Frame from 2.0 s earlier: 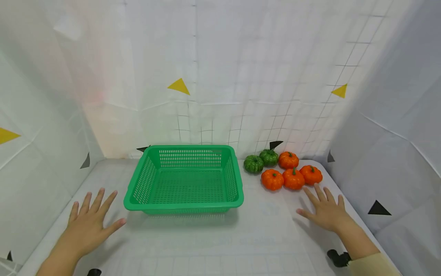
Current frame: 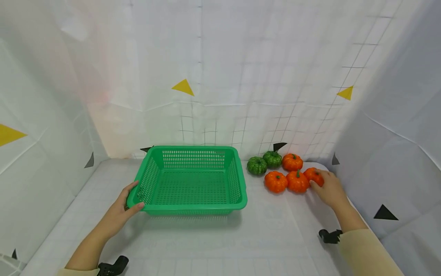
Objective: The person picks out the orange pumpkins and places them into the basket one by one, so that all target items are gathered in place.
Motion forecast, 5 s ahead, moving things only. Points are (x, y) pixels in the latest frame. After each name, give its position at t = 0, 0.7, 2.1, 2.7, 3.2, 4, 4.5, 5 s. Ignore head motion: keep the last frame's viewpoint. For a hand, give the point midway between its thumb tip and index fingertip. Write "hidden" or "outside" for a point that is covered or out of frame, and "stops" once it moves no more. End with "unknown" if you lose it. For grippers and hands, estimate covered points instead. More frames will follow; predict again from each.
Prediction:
orange toy pumpkin: (314, 177) (315, 178) (317, 180) (321, 181) (320, 179) (303, 177) (288, 174) (266, 174)
right hand: (317, 176) (323, 174) (326, 176) (331, 177) (329, 175) (312, 172) (297, 171) (275, 171)

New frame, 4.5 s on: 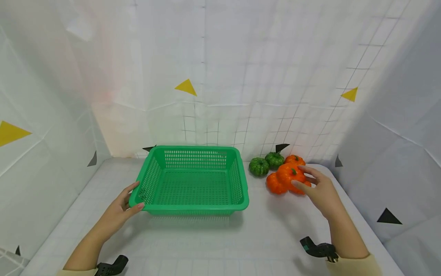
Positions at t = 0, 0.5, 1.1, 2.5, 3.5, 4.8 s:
orange toy pumpkin: (290, 176) (268, 176) (245, 174) (189, 174) (172, 186) (169, 193)
right hand: (299, 173) (278, 173) (253, 171) (195, 171) (176, 181) (175, 188)

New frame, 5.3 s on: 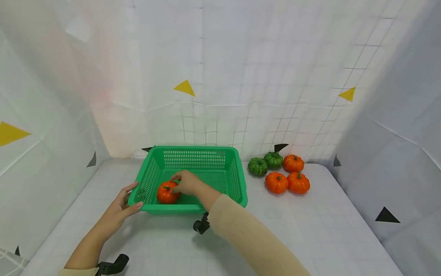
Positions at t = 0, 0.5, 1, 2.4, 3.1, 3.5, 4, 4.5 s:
right hand: (174, 187) (176, 182) (187, 181) (236, 181) (266, 179) (282, 178) (296, 178) (305, 179)

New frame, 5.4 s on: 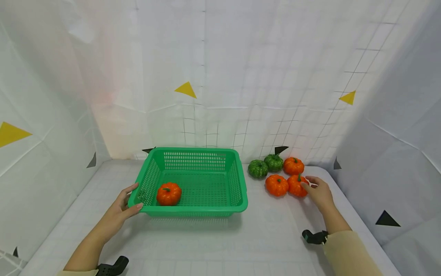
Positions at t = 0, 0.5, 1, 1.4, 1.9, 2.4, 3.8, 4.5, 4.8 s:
orange toy pumpkin with long stem: (298, 186) (298, 186) (299, 186) (300, 184) (302, 182) (298, 182) (272, 175) (244, 171) (232, 169)
right hand: (309, 181) (307, 181) (308, 181) (309, 179) (311, 177) (308, 177) (283, 170) (253, 165) (241, 163)

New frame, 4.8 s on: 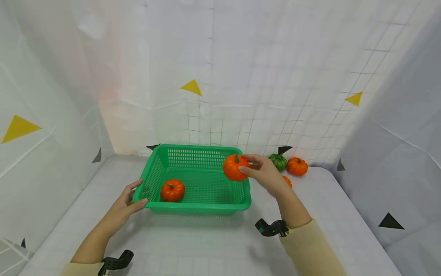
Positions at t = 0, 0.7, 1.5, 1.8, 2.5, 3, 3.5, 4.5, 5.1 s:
orange toy pumpkin with long stem: (236, 168) (218, 165) (205, 162) (205, 162) (201, 167) (198, 175) (196, 175) stops
right hand: (244, 162) (224, 159) (212, 156) (209, 155) (205, 162) (205, 168) (202, 168) (205, 162) (219, 160)

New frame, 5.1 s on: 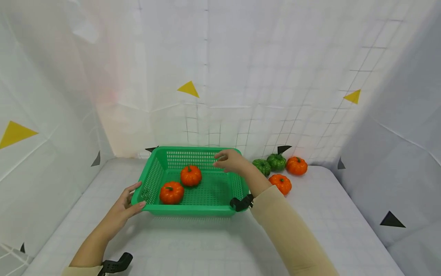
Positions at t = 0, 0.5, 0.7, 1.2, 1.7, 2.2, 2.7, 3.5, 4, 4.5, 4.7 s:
right hand: (218, 161) (228, 164) (232, 165) (243, 168) (255, 170) (269, 173) (282, 178) (293, 183) (290, 182) stops

